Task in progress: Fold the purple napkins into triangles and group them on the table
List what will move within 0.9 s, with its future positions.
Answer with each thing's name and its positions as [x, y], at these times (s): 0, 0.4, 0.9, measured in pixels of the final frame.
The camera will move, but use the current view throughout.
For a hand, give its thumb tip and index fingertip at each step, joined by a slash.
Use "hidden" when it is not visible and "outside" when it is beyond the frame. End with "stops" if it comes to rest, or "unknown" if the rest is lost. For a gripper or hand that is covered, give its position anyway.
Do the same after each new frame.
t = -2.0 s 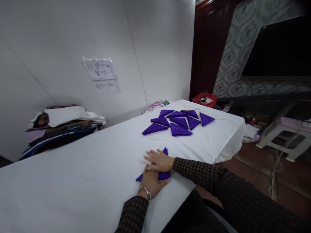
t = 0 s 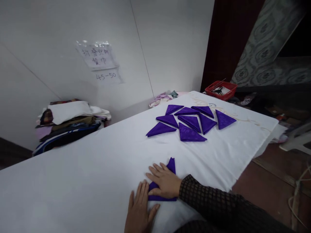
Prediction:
left hand: [156, 204]/[151, 185] [148, 205]/[142, 189] [144, 192]/[144, 196]

